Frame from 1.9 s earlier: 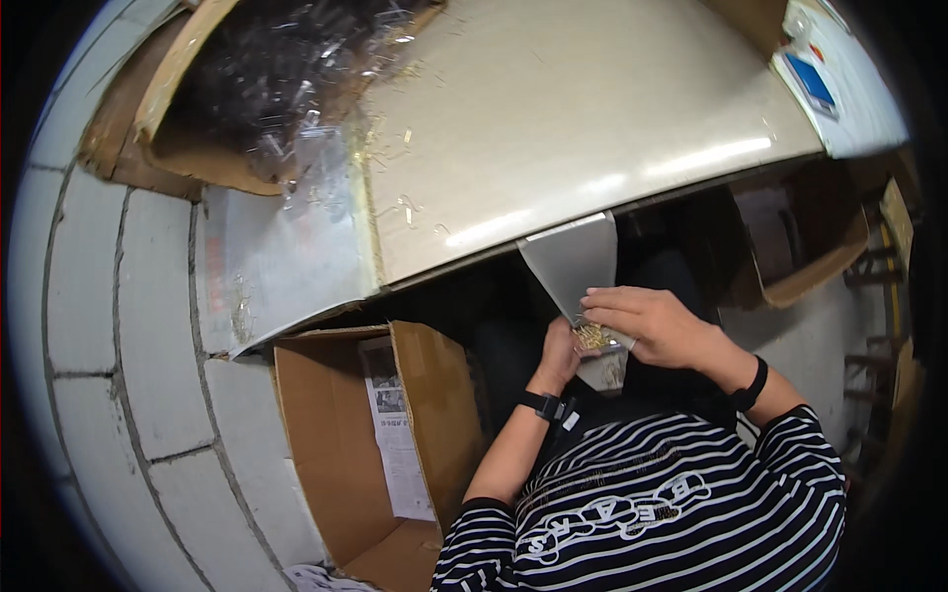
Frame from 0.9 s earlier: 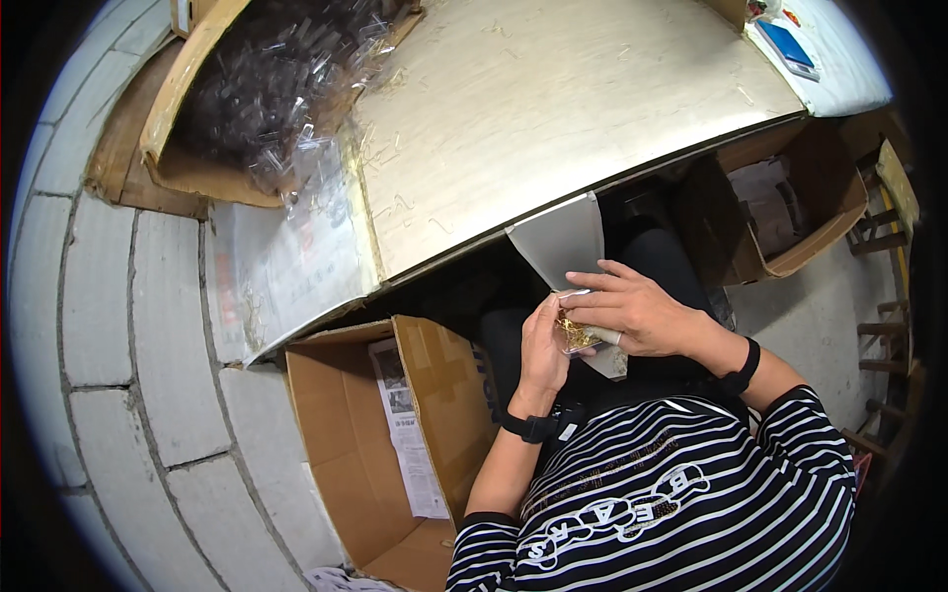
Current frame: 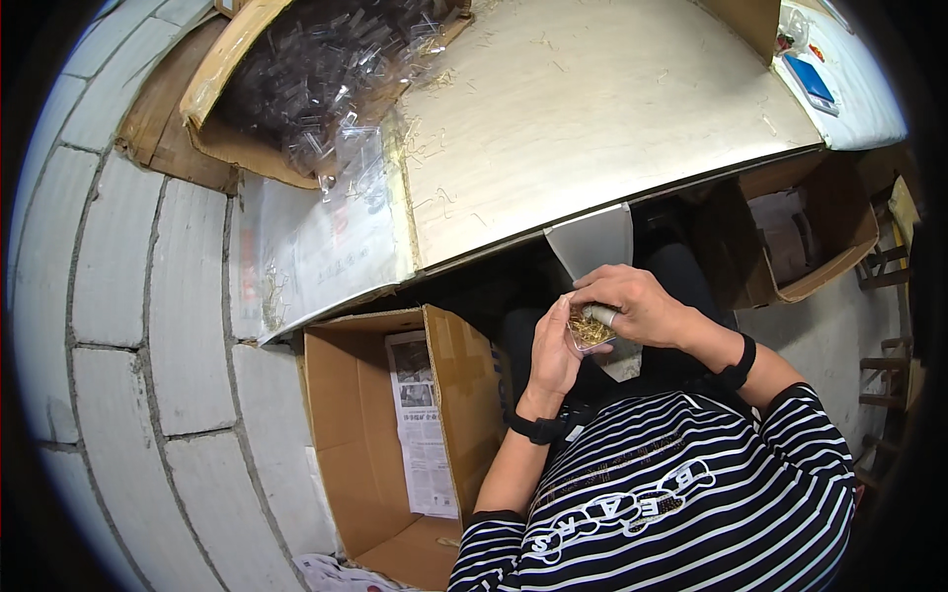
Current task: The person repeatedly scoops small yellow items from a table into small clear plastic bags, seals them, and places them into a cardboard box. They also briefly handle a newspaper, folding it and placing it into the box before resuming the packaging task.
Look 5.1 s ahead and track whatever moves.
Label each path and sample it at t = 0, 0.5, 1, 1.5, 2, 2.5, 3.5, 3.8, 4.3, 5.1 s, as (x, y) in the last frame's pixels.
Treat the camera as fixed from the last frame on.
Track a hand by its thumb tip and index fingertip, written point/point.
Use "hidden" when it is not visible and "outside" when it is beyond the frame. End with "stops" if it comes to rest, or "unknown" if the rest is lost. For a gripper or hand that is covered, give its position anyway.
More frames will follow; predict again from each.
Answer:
small clear plastic box of gold pins: (590, 330) (574, 326) (588, 326) (581, 318) (569, 291) (563, 301) (554, 307) (480, 321) (415, 371) hidden
left hand: (557, 299)/(586, 291) (540, 298)/(570, 287) (546, 308)/(579, 292) (550, 306)/(570, 287) (510, 302)/(557, 274) (523, 301)/(559, 283) (509, 299)/(542, 288) (426, 314)/(453, 307) (397, 378)/(404, 373) (437, 350)/(435, 340)
right hand: (595, 312)/(578, 298) (596, 335)/(571, 309) (574, 298)/(567, 291) (591, 293)/(589, 286) (555, 322)/(556, 305) (554, 311)/(553, 303) (611, 304)/(589, 263) (615, 298)/(594, 277) (631, 253)/(596, 236) (587, 224)/(563, 211)

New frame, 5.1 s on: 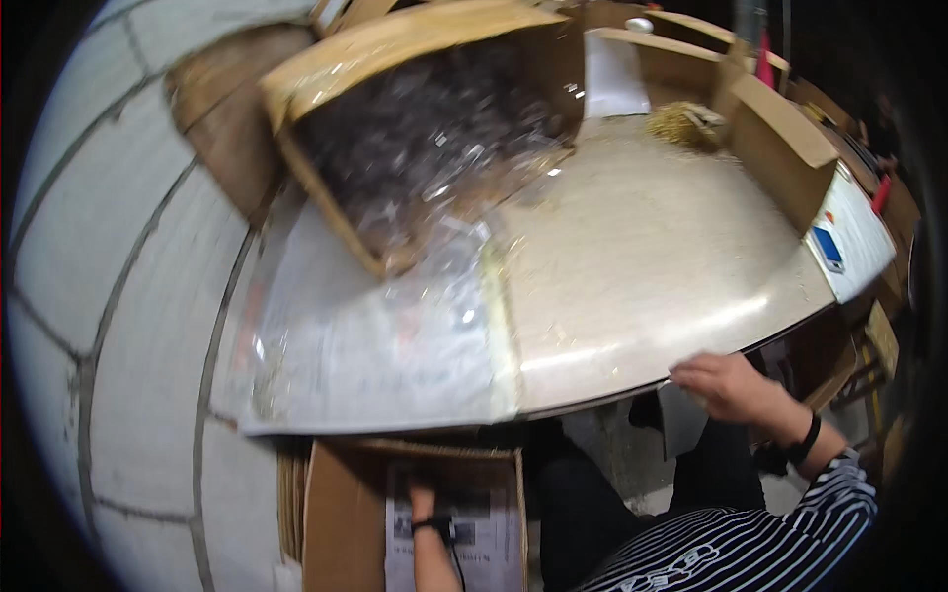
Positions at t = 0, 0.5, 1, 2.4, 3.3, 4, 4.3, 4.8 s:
small heap of loose gold pins: hidden (611, 143) hidden (651, 290) (692, 452) hidden hidden hidden
left hand: (424, 480)/(422, 469) (386, 542)/(388, 539) (386, 389)/(386, 384) (562, 456)/(559, 443) (632, 447)/(649, 444) (634, 455)/(647, 456) stops
right hand: (693, 383)/(677, 371) (616, 142)/(628, 130) (610, 223)/(601, 197) (675, 272)/(692, 248) (695, 411)/(686, 383) (678, 415)/(666, 397) (574, 276)/(569, 243) (666, 350)/(636, 341)

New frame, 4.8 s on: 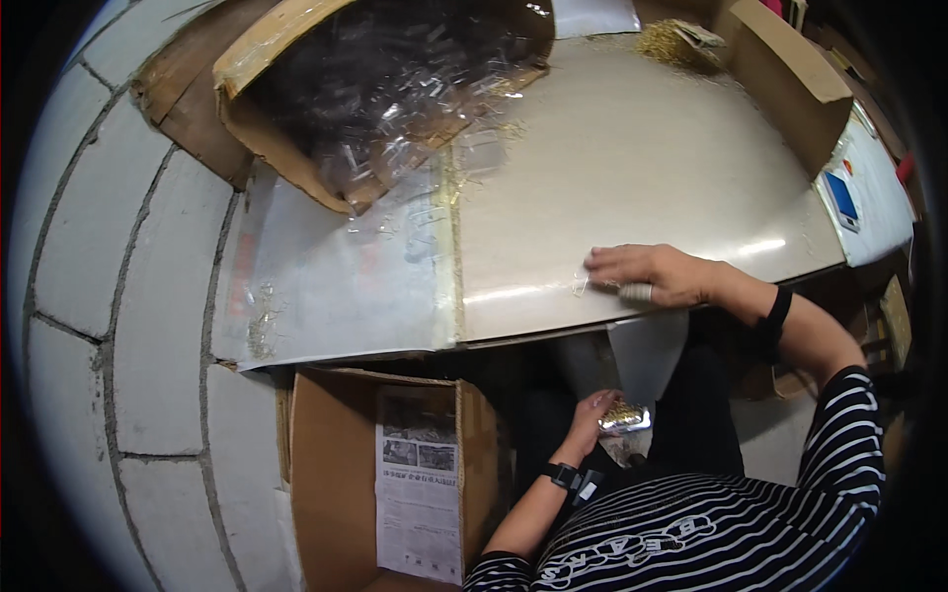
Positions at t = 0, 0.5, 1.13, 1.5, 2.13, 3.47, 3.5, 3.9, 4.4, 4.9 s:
small clear plastic box of gold pins: (624, 419) (624, 417) (633, 432) (640, 428) (635, 419) (583, 427) (585, 425) (620, 409) (623, 430) (613, 429)
left hand: (610, 394)/(620, 395) (603, 384)/(620, 386) (614, 402)/(634, 407) (623, 395)/(638, 393) (618, 398)/(627, 393) (572, 436)/(571, 415) (572, 428)/(575, 411) (605, 380)/(619, 380) (599, 405)/(621, 409) (587, 399)/(612, 395)
right hand: (622, 285)/(588, 272) (609, 348)/(598, 312) (674, 426)/(668, 403) (659, 435)/(654, 403) (682, 380)/(677, 363) (699, 253)/(714, 218) (690, 252)/(703, 217) (651, 378)/(646, 338) (678, 420)/(671, 397) (633, 453)/(612, 411)

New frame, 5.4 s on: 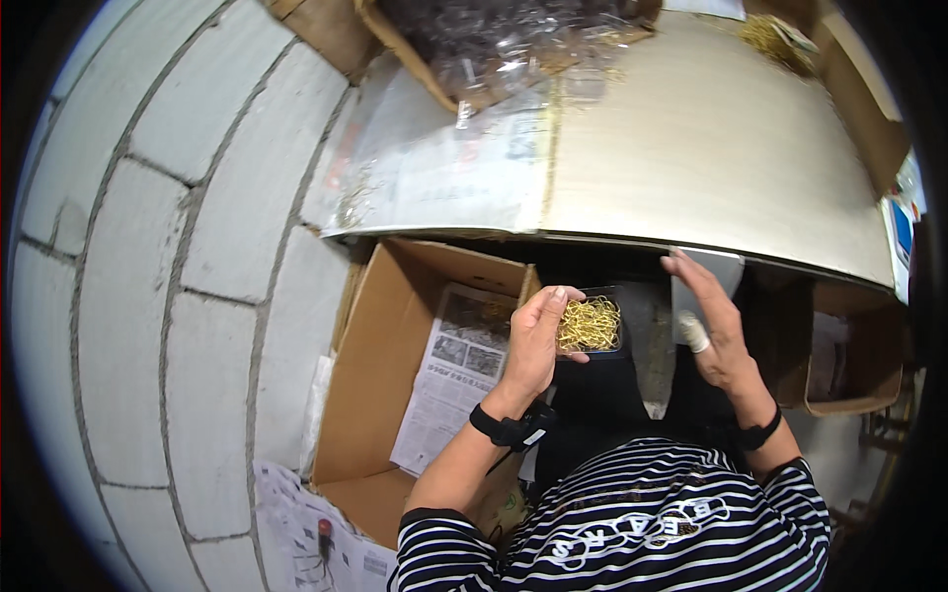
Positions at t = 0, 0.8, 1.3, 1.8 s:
small clear plastic box of gold pins: (590, 324) (450, 313) hidden hidden
left hand: (555, 291)/(580, 297) (434, 319)/(440, 315) (469, 324)/(467, 321) (436, 334)/(441, 336)
right hand: (674, 323)/(675, 267) (681, 312)/(668, 270) (679, 316)/(654, 282) (698, 347)/(688, 313)

